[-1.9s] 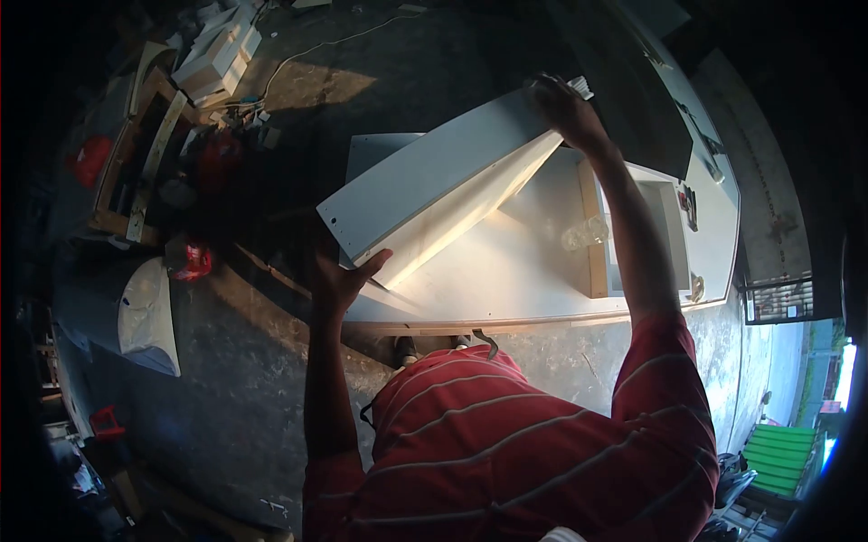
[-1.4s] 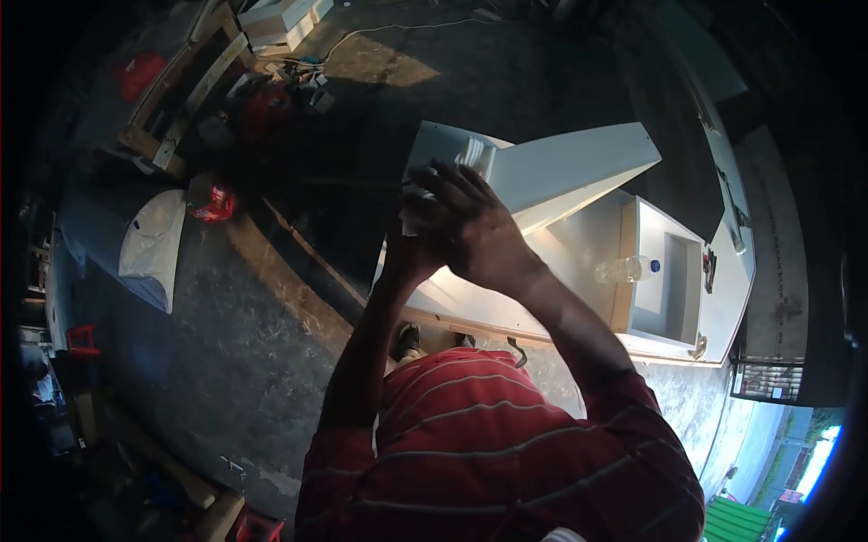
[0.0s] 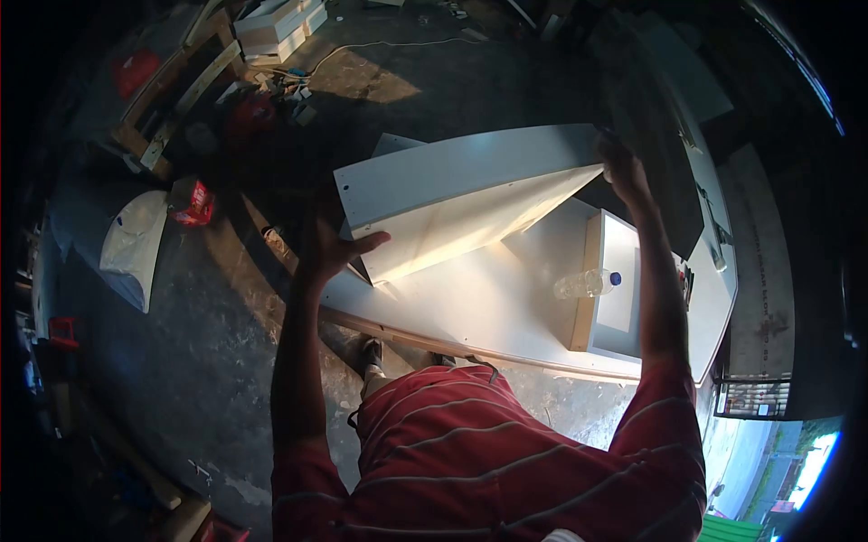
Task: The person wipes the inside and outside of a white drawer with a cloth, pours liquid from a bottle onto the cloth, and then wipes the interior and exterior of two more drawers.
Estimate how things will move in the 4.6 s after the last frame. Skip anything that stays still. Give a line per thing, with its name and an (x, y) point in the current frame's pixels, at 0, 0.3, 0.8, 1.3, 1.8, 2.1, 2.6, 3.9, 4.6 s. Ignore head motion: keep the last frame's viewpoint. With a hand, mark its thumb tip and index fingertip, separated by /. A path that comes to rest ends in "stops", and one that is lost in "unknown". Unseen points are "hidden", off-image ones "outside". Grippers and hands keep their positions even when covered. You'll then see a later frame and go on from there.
white wooden drawer: (461, 201) (456, 199) (468, 196) (464, 195) (487, 189) (462, 195) stops
white cloth: (606, 156) (574, 119) (635, 124) (589, 111) (416, 158) (500, 141) (612, 267) (477, 267) (478, 283)
clear plastic bottle with blue cap: (586, 283) (586, 283) (586, 283) (586, 283) (586, 283) (586, 283) (586, 283) (572, 285) (521, 323)
left hand: (386, 239)/(358, 183) (378, 236)/(360, 197) (374, 233)/(349, 190) (373, 237)/(349, 200) (375, 236)/(361, 207) (376, 238)/(358, 205) (408, 283)/(343, 236) (476, 258)/(472, 246) (466, 282)/(477, 259)
right hand: (598, 148)/(594, 136) (580, 122)/(577, 104) (633, 122)/(629, 114) (583, 96)/(579, 89) (426, 175)/(430, 154) (517, 158)/(512, 144) (637, 256)/(619, 250) (560, 284)/(576, 254) (510, 331)/(519, 294)

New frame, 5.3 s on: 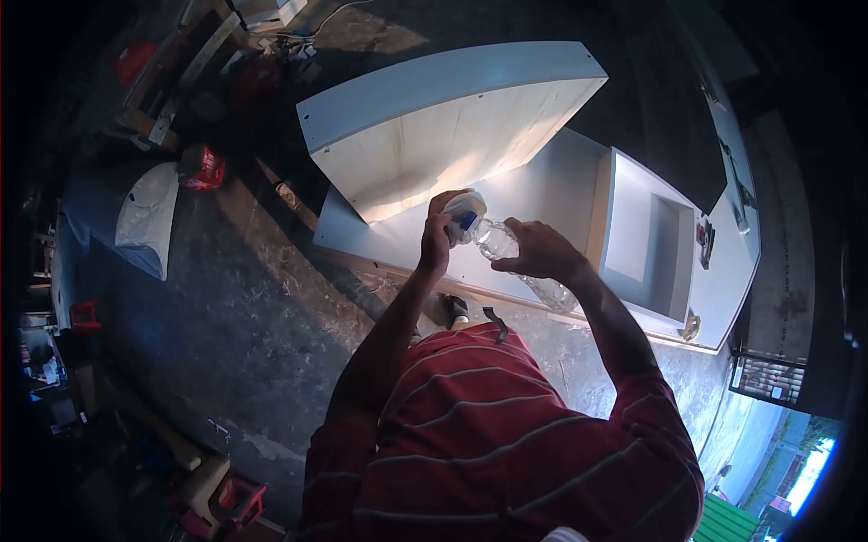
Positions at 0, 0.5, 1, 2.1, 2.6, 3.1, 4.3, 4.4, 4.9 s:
white cloth: (462, 213) (464, 217) (471, 214) (476, 210) (478, 218) (472, 218) (554, 56) (529, 56) (540, 56)
clear plastic bottle with blue cap: (513, 255) (514, 255) (527, 263) (530, 256) (606, 243) (589, 252) stops
left hand: (446, 209)/(464, 189) (443, 207)/(466, 198) (450, 202)/(475, 194) (450, 200)/(476, 191) (450, 204)/(477, 197) (442, 205)/(471, 197) (309, 88)/(304, 78) (308, 93)/(312, 85) (306, 100)/(323, 99)
right hand: (497, 262)/(509, 227) (499, 264)/(510, 226) (510, 267)/(520, 228) (511, 262)/(526, 229) (586, 234)/(613, 232) (581, 255)/(605, 255) (545, 46)/(545, 27) (509, 58)/(504, 36) (516, 61)/(508, 49)

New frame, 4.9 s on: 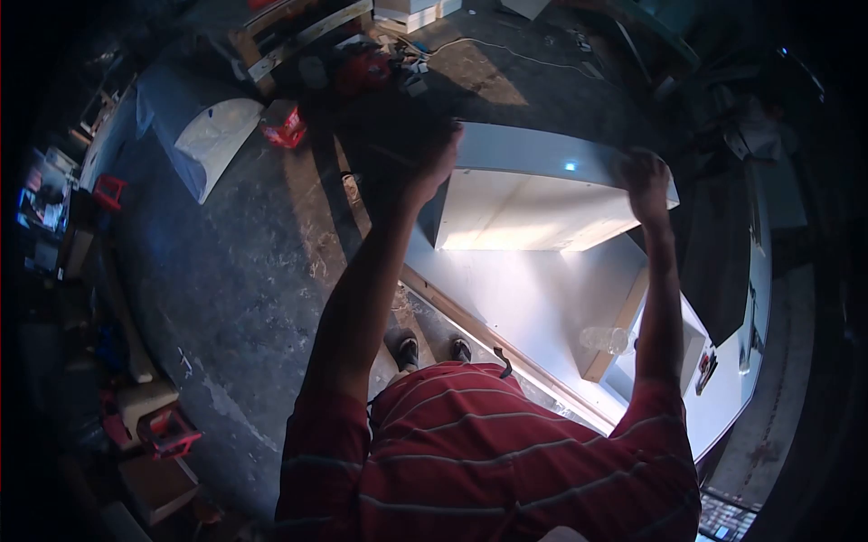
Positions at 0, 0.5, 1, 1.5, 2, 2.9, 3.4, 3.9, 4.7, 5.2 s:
white wooden drawer: (545, 190) (562, 194) (547, 194) (543, 195) (542, 193) (523, 201) (560, 190) (540, 193) stops
white cloth: (637, 168) (490, 136) (638, 166) (660, 176) (658, 167) (537, 157) (465, 145) (655, 174) (541, 169) (667, 155)
left hand: (456, 120)/(464, 126) (453, 124)/(463, 127) (458, 124)/(463, 123) (443, 127)/(450, 129) (445, 128)/(453, 130) (445, 127)/(457, 130) (423, 119)/(460, 122) (452, 138)/(464, 143) stops
right hand: (619, 165)/(617, 153) (475, 152)/(476, 121) (623, 156)/(624, 155) (641, 171)/(645, 158) (640, 163)/(643, 150) (528, 163)/(541, 136) (461, 159)/(461, 128) (634, 172)/(637, 158) (535, 175)/(551, 151) (681, 138)/(686, 127)

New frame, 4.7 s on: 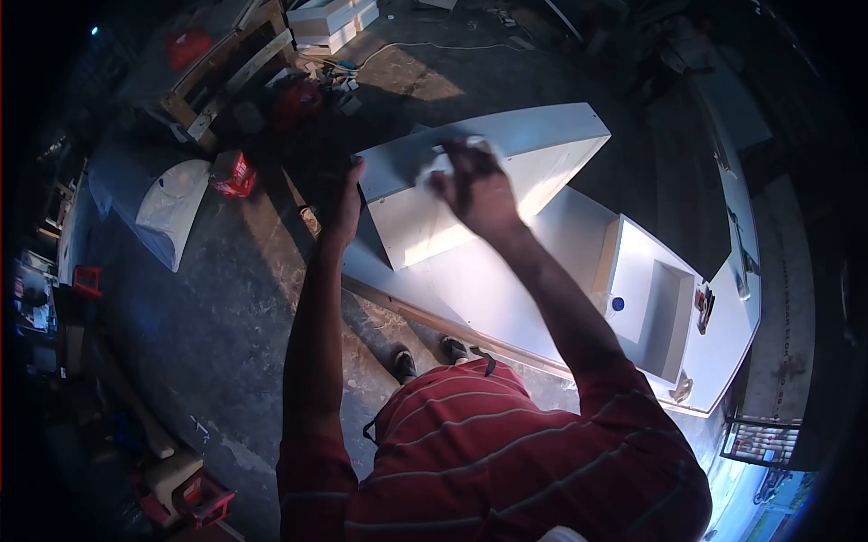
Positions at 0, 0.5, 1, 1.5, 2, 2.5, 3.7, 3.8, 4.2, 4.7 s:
white wooden drawer: (468, 183) (464, 183) (463, 187) (461, 180) (486, 175) (459, 185) (448, 201) (455, 191) (460, 180) (461, 185)
white cloth: (448, 160) (588, 103) (539, 113) (476, 131) (395, 156) (575, 114) (510, 122) (479, 144) (531, 122) (516, 126)
left hand: (357, 157)/(373, 154) (356, 155)/(372, 155) (356, 158)/(371, 159) (355, 159)/(366, 159) (354, 160)/(367, 154) (361, 152)/(373, 149) (339, 153)/(373, 155) (340, 154)/(373, 160) stops
right hand: (444, 168)/(454, 139) (598, 81)/(601, 68) (560, 90)/(559, 73) (487, 151)/(475, 129) (412, 170)/(406, 158) (555, 112)/(555, 102) (493, 124)/(497, 95) (485, 144)/(476, 127) (530, 120)/(521, 106) (518, 129)/(509, 116)

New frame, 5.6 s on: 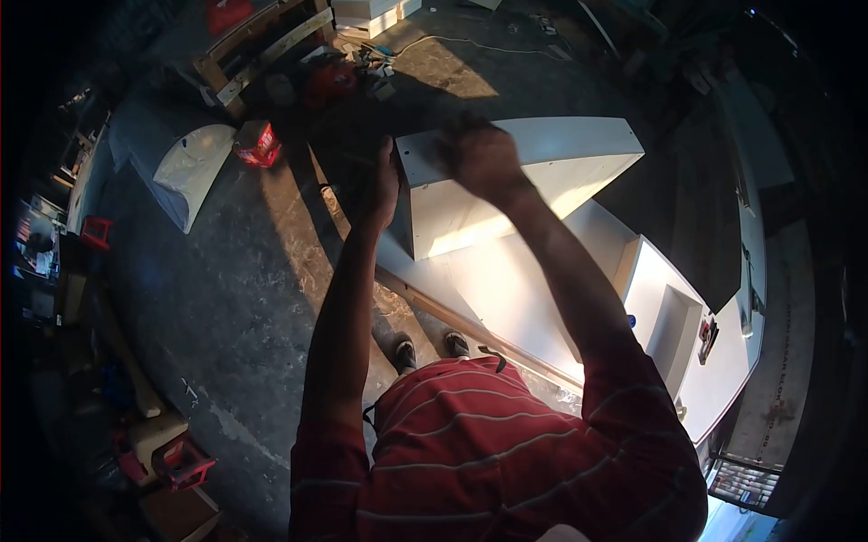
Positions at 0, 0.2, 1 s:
white cloth: (458, 144) (440, 135) (415, 151)
right hand: (447, 142)/(455, 135) (434, 138)/(440, 132) (413, 159)/(416, 130)

